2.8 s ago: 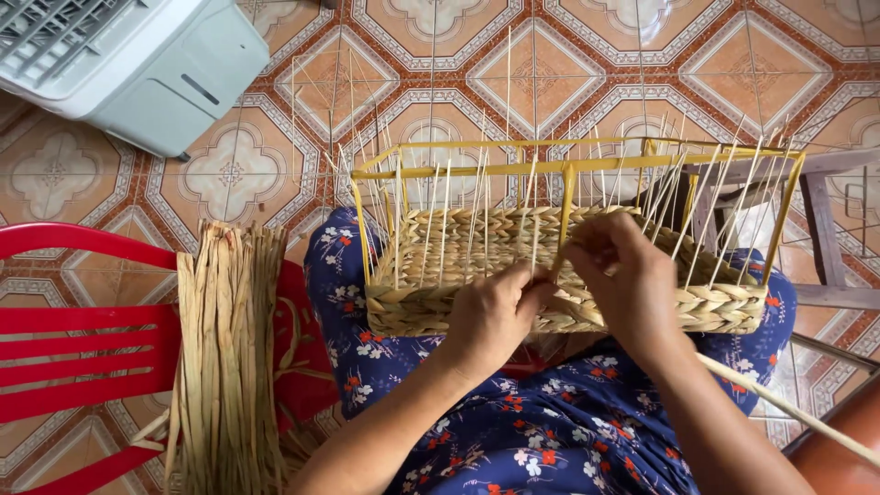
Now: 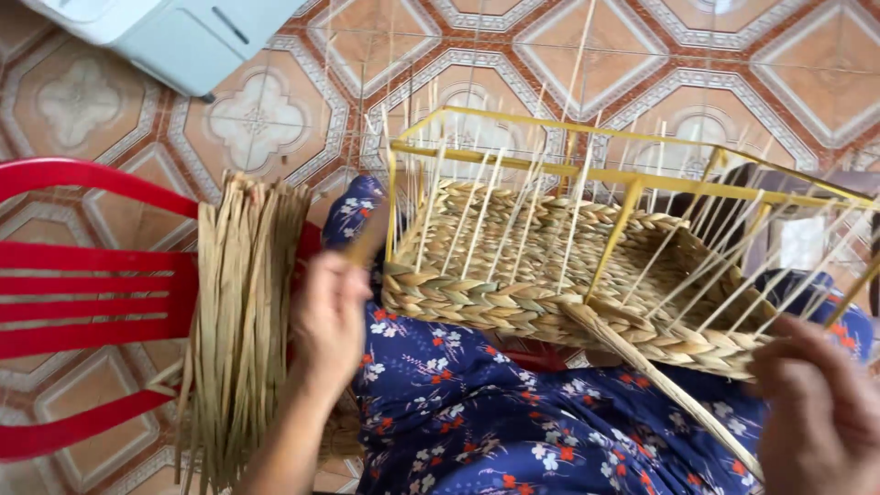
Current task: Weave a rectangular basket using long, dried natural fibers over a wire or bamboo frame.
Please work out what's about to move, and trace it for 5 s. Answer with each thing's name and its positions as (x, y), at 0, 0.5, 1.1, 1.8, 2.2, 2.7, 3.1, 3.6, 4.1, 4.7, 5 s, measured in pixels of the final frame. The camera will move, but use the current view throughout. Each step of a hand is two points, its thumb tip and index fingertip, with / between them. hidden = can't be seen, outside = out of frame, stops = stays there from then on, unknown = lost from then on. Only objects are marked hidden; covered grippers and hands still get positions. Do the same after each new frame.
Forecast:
woven basket with yellow wire frame: (584, 261) (610, 264) (606, 258) (602, 254) stops
long dried fiber strand: (363, 247) (519, 307) (780, 407) (783, 397) (789, 398) (786, 385) (825, 266) (782, 344) (799, 373) (835, 336) (843, 395)
long dried fiber strand: (674, 392) (710, 419) (680, 386) (759, 460) (760, 469) (853, 484) (796, 474) (656, 418) (653, 427) (799, 284) outside
left hand: (356, 275)/(355, 272) (583, 315)/(589, 302) (588, 274)/(584, 283) (576, 271)/(572, 292) (576, 272)/(576, 284) (590, 307)/(615, 290) (613, 290)/(610, 281) (631, 295)/(648, 285) (625, 277)/(628, 277) (639, 301)/(634, 290) (634, 307)/(634, 295)

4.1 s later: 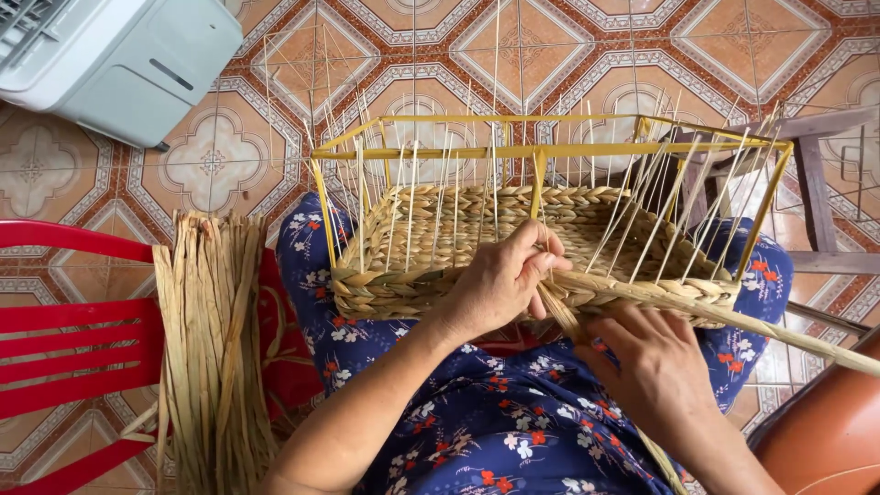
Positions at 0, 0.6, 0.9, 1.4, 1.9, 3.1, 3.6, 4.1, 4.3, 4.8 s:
long dried fiber strand: (715, 313) (737, 272) (752, 325) (647, 344) (684, 328) (732, 195) (659, 369) (641, 358) (684, 326) (775, 214)
long dried fiber strand: (619, 392) (717, 229) (801, 305) (786, 356) (677, 369) (617, 298) (707, 296) (759, 309) (759, 311) (795, 320)
left hand: (552, 254)/(556, 253) (568, 274)/(561, 264) (565, 281)/(560, 270) (575, 265)/(577, 263) (580, 256)/(585, 271) (584, 257)/(579, 250) (605, 262)/(612, 262) (614, 268)/(602, 245) (612, 256)/(605, 246) (607, 267)/(605, 255)
right hand: (589, 346)/(604, 325) (602, 271)/(609, 269) (609, 255)/(607, 253) (651, 312)/(647, 279) (665, 335)/(677, 310) (611, 274)/(617, 262) (691, 303)/(713, 289) (623, 353)/(639, 336) (664, 347)/(667, 329) (640, 266)/(640, 244)

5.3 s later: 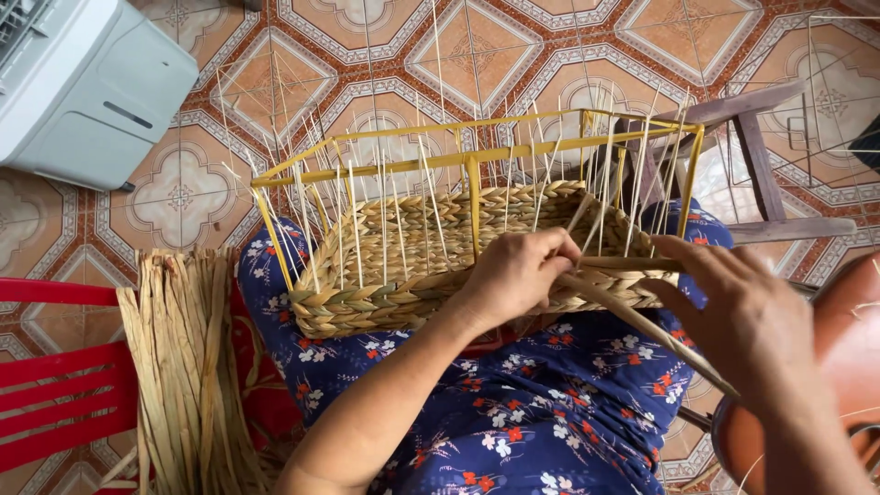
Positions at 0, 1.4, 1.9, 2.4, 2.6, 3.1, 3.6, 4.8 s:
long dried fiber strand: (660, 334) (715, 188) (724, 378) (675, 272) (679, 267) (737, 213) (768, 337) (771, 193)
long dried fiber strand: (660, 265) (743, 360) (730, 157) (701, 347) (698, 340) (797, 296) (692, 233) (842, 321)
left hand: (574, 259)/(576, 255) (577, 248)/(577, 244) (585, 248)/(584, 251) (585, 244)/(588, 243) (574, 258)/(566, 237) (623, 262)/(610, 252) (614, 253)/(610, 252) (645, 256)/(634, 253)
right hand: (648, 285)/(652, 247) (613, 257)/(618, 246) (614, 262)/(620, 254) (679, 273)/(693, 271) (686, 285)/(702, 268) (666, 275)/(660, 259) (641, 268)/(641, 249) (688, 270)/(688, 252)

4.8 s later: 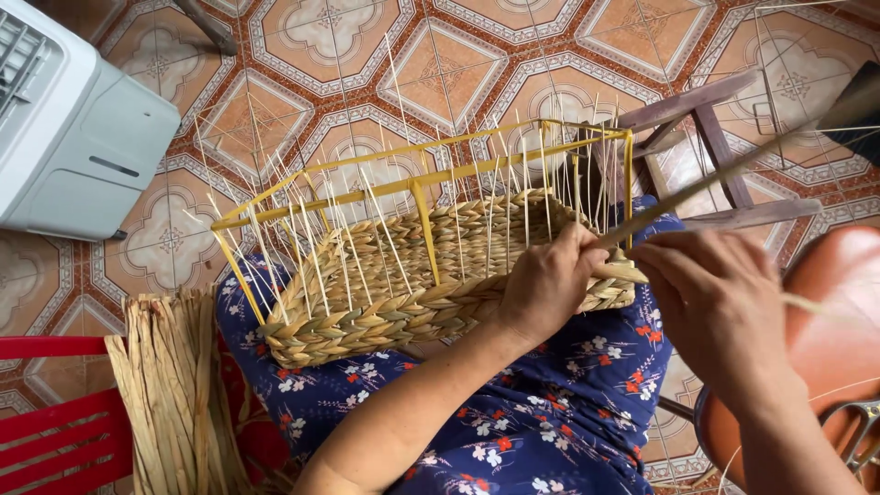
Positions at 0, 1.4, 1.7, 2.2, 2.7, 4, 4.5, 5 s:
woven basket with yellow wire frame: (443, 261) (438, 262) (441, 265) (441, 264) (439, 262) (437, 262) (378, 191) (519, 240)
long dried fiber strand: (715, 179) (664, 291) (676, 209) (636, 112) (646, 183) hidden hidden hidden
long dried fiber strand: (791, 298) (691, 247) (711, 294) (657, 305) (653, 292) hidden (644, 7) (424, 222)
left hand: (606, 252)/(596, 250) (612, 268)/(596, 204) (625, 272)/(612, 254) (621, 237)/(612, 243) (620, 233)/(620, 238) (639, 232)/(638, 208) (523, 15)/(512, 15) (268, 304)/(233, 309)
right hand: (644, 262)/(642, 244) (669, 295)/(680, 278) (646, 233)/(654, 221) (646, 229)/(632, 208) (678, 239)/(673, 226) (667, 229)/(668, 225) (667, 293)/(657, 280) (749, 304)/(678, 215)

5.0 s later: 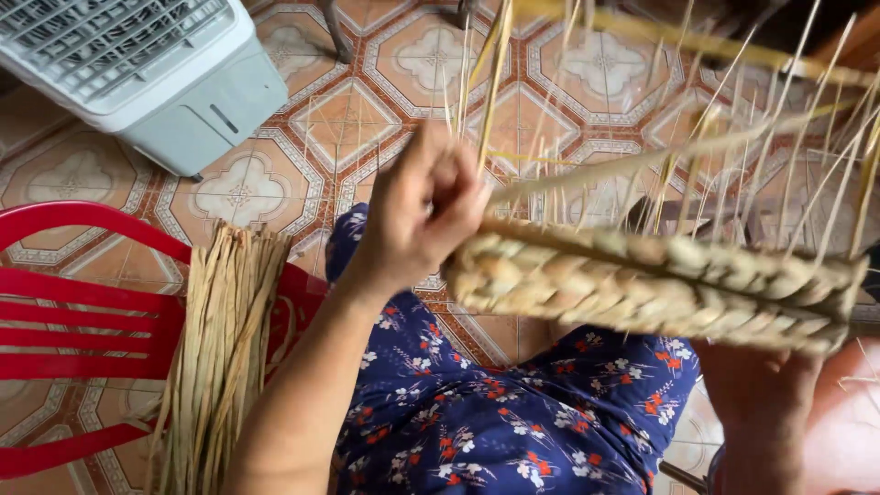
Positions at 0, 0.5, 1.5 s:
woven basket with yellow wire frame: (660, 220) (558, 315) (531, 302)
long dried fiber strand: (646, 158) (513, 330) (511, 280)
left hand: (483, 190)/(463, 183) (399, 324)/(401, 309) (406, 314)/(406, 305)
right hand: (818, 335)/(760, 266) (695, 375)/(658, 348) (420, 355)/(410, 340)

